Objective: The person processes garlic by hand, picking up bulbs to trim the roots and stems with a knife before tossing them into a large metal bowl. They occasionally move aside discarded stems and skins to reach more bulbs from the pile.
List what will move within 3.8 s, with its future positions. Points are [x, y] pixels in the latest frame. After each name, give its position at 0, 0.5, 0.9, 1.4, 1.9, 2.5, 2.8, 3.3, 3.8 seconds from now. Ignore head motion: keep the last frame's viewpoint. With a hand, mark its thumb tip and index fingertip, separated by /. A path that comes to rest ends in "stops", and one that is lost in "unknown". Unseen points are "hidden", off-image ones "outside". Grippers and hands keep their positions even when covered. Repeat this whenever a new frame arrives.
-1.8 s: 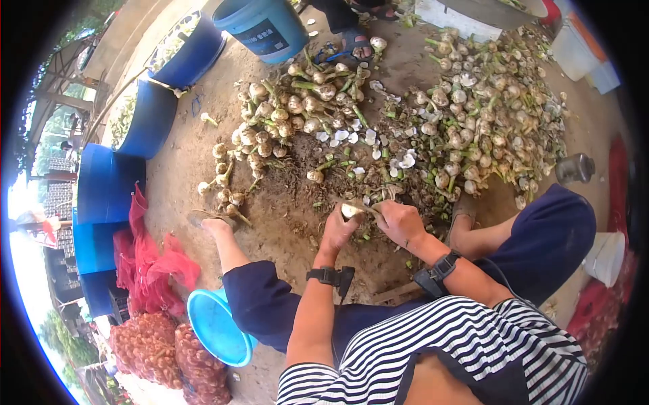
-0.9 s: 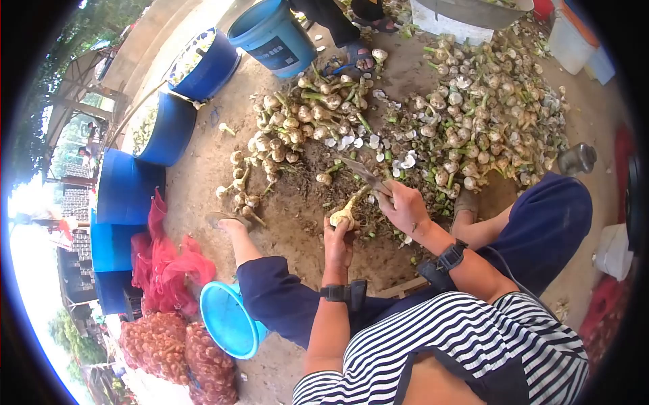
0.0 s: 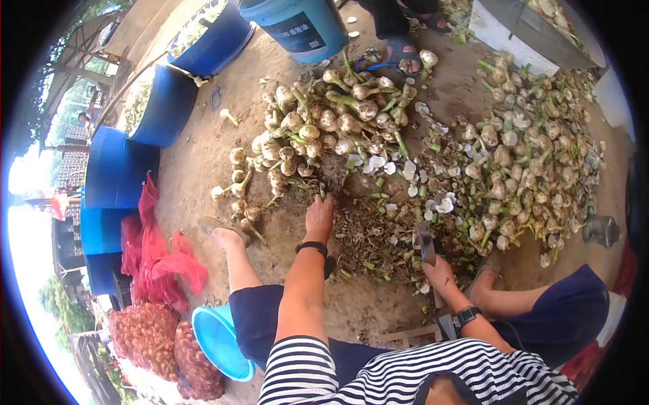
broad-bladed knife: [427, 246] [414, 244] [377, 307] [427, 267] [413, 263] [399, 253] [403, 251] [402, 248] [400, 254]
garlic bulb with stem: [320, 197] [366, 254] [379, 308] [396, 349] [366, 327] hidden hidden hidden hidden
garlic bulb with stem: [245, 224] [245, 224] [245, 224] [245, 224] [245, 224] [245, 224] [259, 223] [293, 220] hidden
garlic bulb with stem: [253, 213] [253, 213] [253, 213] [253, 213] [253, 213] [253, 213] [256, 210] [314, 247] [314, 247]
left hand: [329, 211]/[331, 199] [371, 252]/[364, 236] [387, 305]/[379, 285] [390, 337]/[383, 306] [366, 307]/[370, 290] [286, 219]/[261, 203] [260, 218]/[246, 205] [301, 221]/[291, 212] [197, 316]/[179, 307]
right hand: [423, 264]/[425, 262] [414, 268]/[417, 257] [401, 307]/[402, 302] [432, 280]/[435, 275] [421, 282]/[426, 279] [402, 272]/[404, 270] [402, 268]/[406, 269] [401, 270]/[406, 263] [401, 277]/[405, 271]

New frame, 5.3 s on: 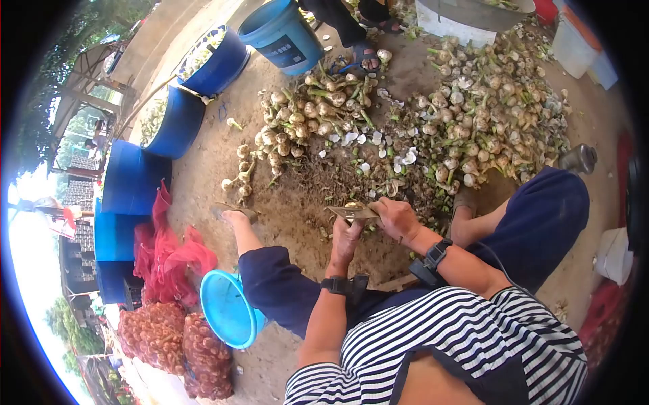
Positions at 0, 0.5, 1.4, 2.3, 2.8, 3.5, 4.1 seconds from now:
broad-bladed knife: [356, 213] [367, 183] [388, 198] [374, 177] [352, 208] [360, 178] [389, 191]
garlic bulb with stem: [352, 209] [334, 216] hidden hidden hidden hidden hidden
garlic bulb with stem: hidden hidden hidden [326, 173] [346, 203] [331, 218] [340, 18]
left hand: [365, 214]/[364, 211] [343, 219]/[331, 205] [303, 158]/[279, 161] [336, 180]/[321, 169] [362, 211]/[352, 201] [330, 219]/[327, 204] [344, 58]/[340, 46]
right hand: [374, 214]/[374, 208] [380, 201]/[383, 196] [391, 213]/[395, 214] [379, 193]/[381, 188] [372, 214]/[371, 204] [375, 194]/[378, 190] [397, 209]/[401, 209]

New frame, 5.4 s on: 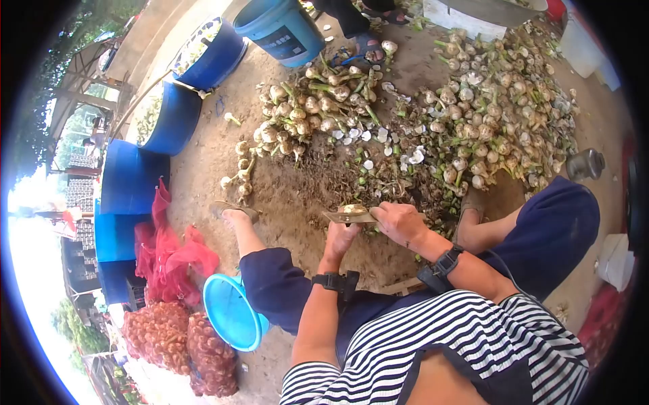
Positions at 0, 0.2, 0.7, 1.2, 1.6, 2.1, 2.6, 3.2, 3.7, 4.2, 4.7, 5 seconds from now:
broad-bladed knife: [353, 217] [361, 220] [381, 179] [397, 188] [405, 193] [402, 192] [398, 182] [387, 203] [399, 192] [377, 177] [405, 200] [402, 191]
garlic bulb with stem: [352, 211] [357, 216] [343, 211] [419, 155] hidden hidden hidden hidden hidden hidden hidden hidden
garlic bulb with stem: hidden hidden hidden hidden hidden hidden [344, 183] [359, 202] [372, 221] [350, 215] [447, 110] hidden
left hand: [364, 216]/[361, 210] [369, 222]/[366, 217] [350, 211]/[343, 199] [422, 176]/[406, 136] [307, 135]/[291, 120] [315, 140]/[308, 128] [342, 195]/[336, 186] [369, 204]/[366, 197] [383, 229]/[380, 214] [357, 215]/[350, 209] [431, 149]/[402, 115] [342, 162]/[326, 167]
right hand: [377, 219]/[378, 213] [381, 221]/[382, 217] [394, 198]/[396, 192] [404, 213]/[406, 211] [404, 208]/[406, 210] [400, 208]/[404, 209] [397, 199]/[400, 198] [394, 211]/[395, 204] [400, 211]/[403, 206] [393, 193]/[394, 186] [405, 210]/[409, 210] [406, 206]/[410, 210]

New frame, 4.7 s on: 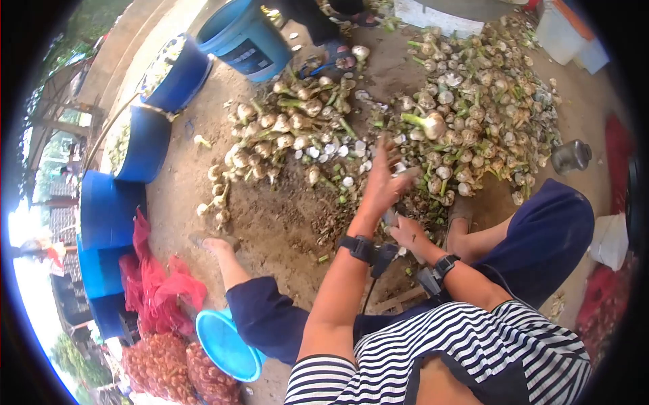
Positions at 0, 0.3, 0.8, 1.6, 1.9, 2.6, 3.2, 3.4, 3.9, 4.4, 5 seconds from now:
broad-bladed knife: [390, 218] [387, 208] [393, 193] [349, 247] [363, 245] [363, 211] [390, 207] [385, 205] [390, 199] [388, 187] [351, 241]
garlic bulb with stem: [313, 176] [313, 176] [352, 175] [350, 237] [361, 243] [334, 247] hidden hidden hidden hidden hidden
garlic bulb with stem: hidden hidden hidden hidden hidden hidden hidden hidden hidden [334, 195] [347, 234]
left hand: [418, 172]/[383, 134] [320, 181]/[304, 188] [352, 188]/[336, 176] [361, 247]/[359, 249] [372, 251]/[368, 245] [343, 246]/[329, 233] [400, 172]/[380, 135] [321, 162]/[305, 142] [301, 148]/[300, 137] [329, 192]/[336, 190] [361, 241]/[359, 237]
right hand: [391, 229]/[396, 227] [392, 224]/[396, 227] [395, 211]/[399, 212] [375, 248]/[378, 245] [381, 248]/[382, 240] [379, 228]/[383, 223] [392, 222]/[397, 220] [388, 221]/[392, 219] [390, 216]/[393, 217] [389, 208]/[396, 199] [376, 242]/[377, 236]

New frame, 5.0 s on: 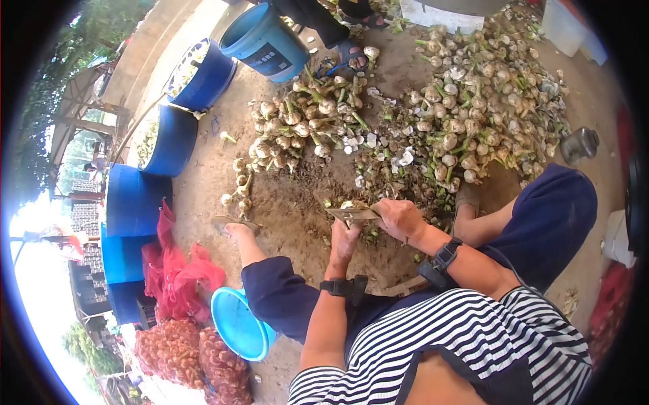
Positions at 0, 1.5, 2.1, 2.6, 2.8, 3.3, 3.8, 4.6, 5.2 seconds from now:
broad-bladed knife: [354, 214] [395, 194] [398, 188] [355, 201] [354, 213] [398, 190] [377, 189] [398, 196] [391, 180]
garlic bulb with stem: [351, 208] outside hidden hidden hidden hidden hidden hidden hidden
garlic bulb with stem: [322, 150] [322, 150] [324, 151] [359, 197] [357, 207] [364, 217] [345, 213] hidden hidden
left hand: [362, 213]/[363, 212] [381, 54]/[351, 29] [331, 157]/[320, 152] [369, 204]/[362, 195] [369, 217]/[361, 206] [377, 231]/[359, 202] [340, 212]/[346, 203] [277, 144]/[258, 136] [297, 157]/[307, 154]
right hand: [377, 216]/[377, 210] [398, 208]/[401, 205] [399, 204]/[402, 204] [378, 204]/[379, 199] [377, 216]/[377, 210] [404, 201]/[407, 196] [391, 205]/[396, 202] [400, 211]/[402, 211] [390, 196]/[394, 197]

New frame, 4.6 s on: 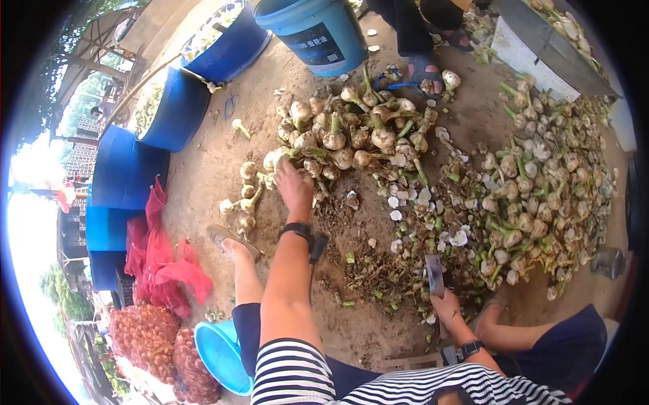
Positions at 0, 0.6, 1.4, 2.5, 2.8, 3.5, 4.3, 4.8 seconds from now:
broad-bladed knife: [435, 276] [437, 267] [412, 336] [439, 287] [453, 276] [446, 285] [447, 304] [454, 283]
garlic bulb with stem: hidden [343, 210] [395, 305] [382, 170] hidden hidden hidden hidden
garlic bulb with stem: hidden [385, 248] [385, 248] [385, 248] [393, 254] [422, 278] [408, 341] [419, 311]
left hand: [306, 175]/[282, 157] [334, 212]/[347, 206] [414, 350]/[408, 334] [403, 283]/[425, 235] [432, 218]/[421, 185] [434, 288]/[430, 284] [417, 363]/[415, 339] [427, 319]/[426, 307]
right hand: [432, 296]/[433, 294] [431, 288]/[433, 285] [426, 340]/[431, 335] [439, 311]/[440, 304] [444, 301]/[442, 301] [448, 304]/[455, 297] [451, 318]/[456, 312] [453, 304]/[456, 301]

